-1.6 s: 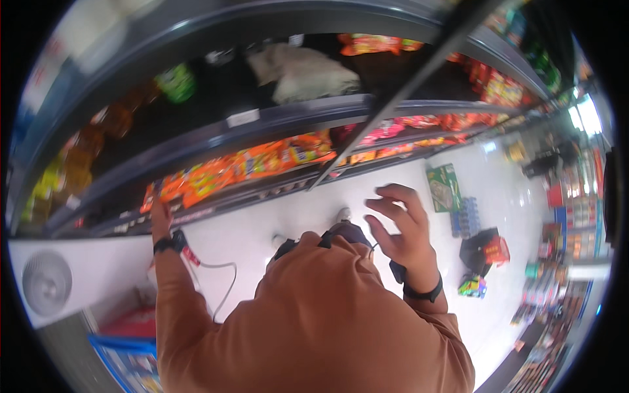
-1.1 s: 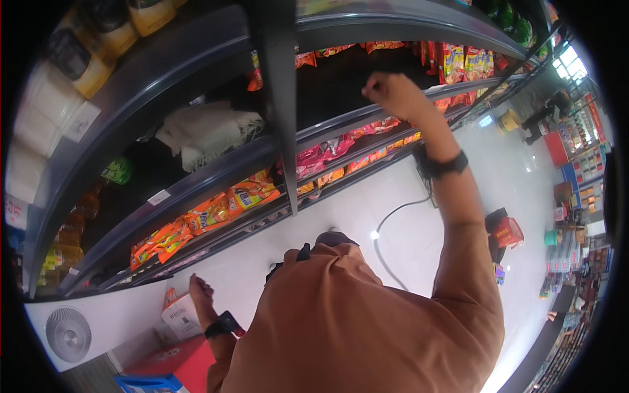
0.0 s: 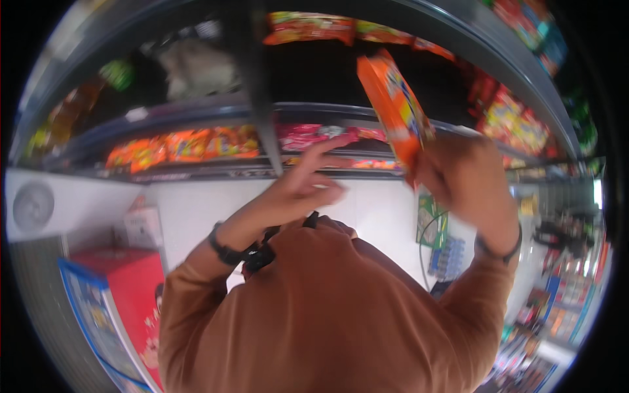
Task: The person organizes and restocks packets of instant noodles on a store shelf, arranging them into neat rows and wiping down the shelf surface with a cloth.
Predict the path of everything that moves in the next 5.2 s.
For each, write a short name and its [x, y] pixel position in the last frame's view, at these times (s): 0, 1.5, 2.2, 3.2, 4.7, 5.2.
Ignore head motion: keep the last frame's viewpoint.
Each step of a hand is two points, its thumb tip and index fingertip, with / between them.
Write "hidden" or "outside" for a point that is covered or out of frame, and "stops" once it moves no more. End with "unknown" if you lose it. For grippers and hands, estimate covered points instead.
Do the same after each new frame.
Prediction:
orange instant noodle packet: [395, 110] [124, 155] [115, 160] [115, 160] hidden hidden
orange instant noodle packet: hidden hidden hidden [328, 144] [109, 159] [109, 159]
left hand: [335, 192]/[337, 145] [114, 157]/[125, 160] [189, 209]/[196, 217] [319, 208]/[330, 164] [114, 168]/[119, 174] [214, 208]/[223, 214]
right hand: [419, 168]/[431, 169] [253, 219]/[262, 209] [426, 41]/[434, 52] [352, 227]/[356, 225] [283, 193]/[288, 186] [342, 37]/[350, 39]

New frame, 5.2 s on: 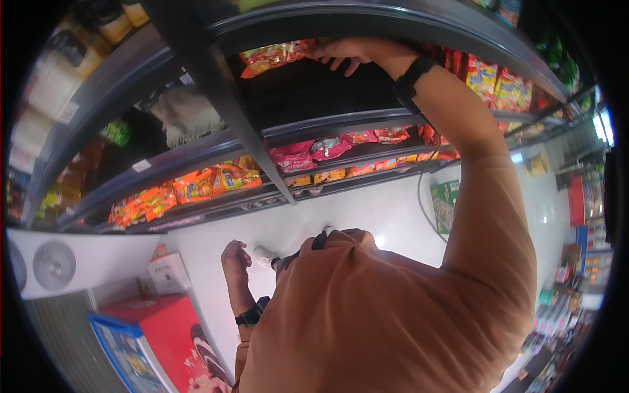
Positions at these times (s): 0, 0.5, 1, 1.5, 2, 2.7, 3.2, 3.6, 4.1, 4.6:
orange instant noodle packet: [277, 57] [290, 67] [338, 165] [138, 246] [119, 210] stops
orange instant noodle packet: hidden hidden hidden hidden hidden hidden hidden [358, 57] [355, 59] [411, 111]
left hand: [233, 241]/[242, 245] [247, 264]/[257, 266] [259, 217]/[276, 194] [135, 254]/[143, 241] [121, 195]/[129, 191] [155, 232]/[153, 231] [232, 244]/[237, 247] [237, 235]/[244, 239] [246, 216]/[249, 218] [206, 226]/[210, 227]
right hand: [310, 55]/[318, 55] [313, 43]/[309, 48] [393, 186]/[391, 147] [220, 233]/[223, 235] [213, 247]/[214, 246] [349, 67]/[342, 72] [387, 25]/[383, 28] [400, 31]/[391, 35] [364, 62]/[361, 53] [443, 124]/[433, 116]

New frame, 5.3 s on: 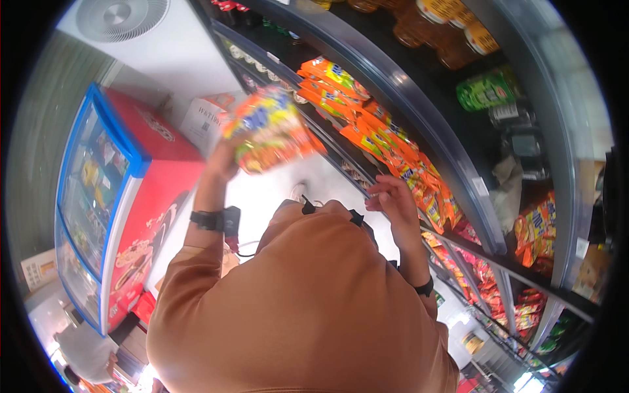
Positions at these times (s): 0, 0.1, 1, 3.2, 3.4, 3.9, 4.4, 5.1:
orange instant noodle packet: [272, 130] [230, 104] [295, 69] [293, 61] [293, 61] hidden hidden hidden
orange instant noodle packet: [536, 231] [536, 231] [536, 231] [292, 168] [244, 97] [289, 63] [280, 61] [280, 61]
left hand: [250, 130]/[254, 122] [218, 110]/[222, 105] [279, 76]/[284, 86] [272, 161]/[273, 150] [235, 97]/[237, 91] [283, 59]/[287, 58] [260, 89]/[263, 92] [347, 216]/[348, 213]
right hand: [382, 193]/[380, 177] [377, 194]/[375, 181] [425, 251]/[430, 242] [379, 250]/[383, 233] [354, 242]/[358, 223] [361, 251]/[367, 238] [468, 282]/[473, 274] [525, 236]/[528, 228]

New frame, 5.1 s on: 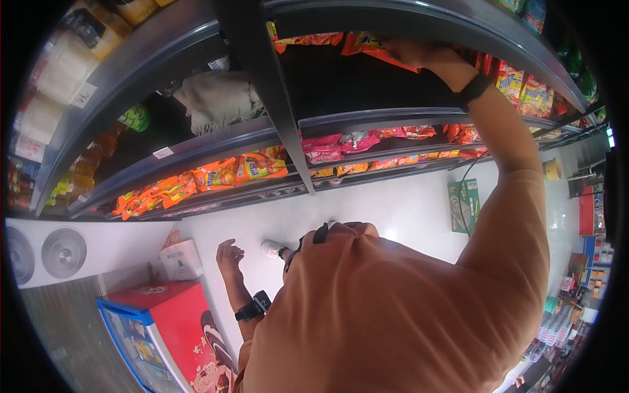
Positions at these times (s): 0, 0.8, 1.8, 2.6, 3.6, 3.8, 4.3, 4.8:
orange instant noodle packet: [378, 49] [430, 76] [349, 79] [190, 225] [117, 209] [122, 204] stops
left hand: [229, 242]/[233, 239] [274, 197]/[282, 194] [276, 175]/[291, 170] [193, 241]/[198, 204] [133, 193]/[139, 190] [128, 205]/[135, 202] [214, 226]/[221, 223] [230, 249]/[235, 245]
right hand: [391, 50]/[386, 41] [463, 60]/[448, 46] [373, 107]/[365, 83] [229, 190]/[221, 184] [197, 238]/[193, 232] [238, 222]/[233, 216] [371, 38]/[371, 34] [340, 16]/[340, 14]

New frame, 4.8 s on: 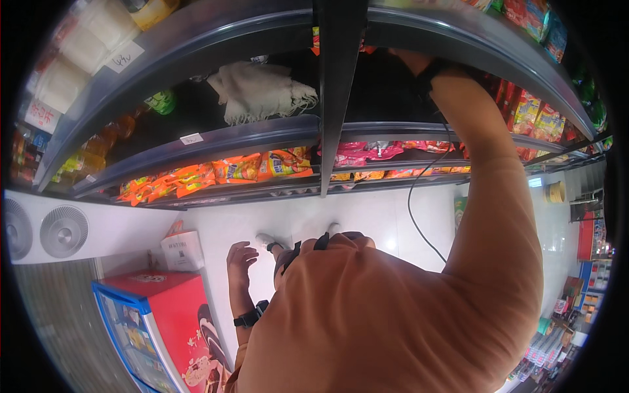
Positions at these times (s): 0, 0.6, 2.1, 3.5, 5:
orange instant noodle packet: hidden [416, 78] [132, 187] [128, 192] [128, 192]
left hand: [242, 246]/[247, 242] [270, 210]/[275, 208] [128, 180]/[134, 181] [240, 225]/[244, 233] [291, 218]/[281, 192]
right hand: [377, 27]/[377, 25] [451, 71]/[440, 67] [202, 236]/[200, 224] [444, 48]/[446, 48] [391, 170]/[400, 144]

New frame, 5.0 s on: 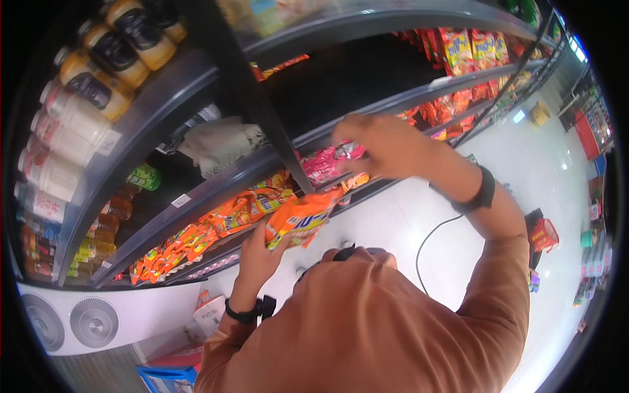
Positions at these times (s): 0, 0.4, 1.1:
orange instant noodle packet: [301, 219] [252, 271] [247, 273]
left hand: [288, 240]/[271, 220] [249, 286]/[238, 283] [246, 289]/[240, 287]
right hand: [348, 160]/[345, 134] [309, 57]/[320, 50] [354, 48]/[358, 49]

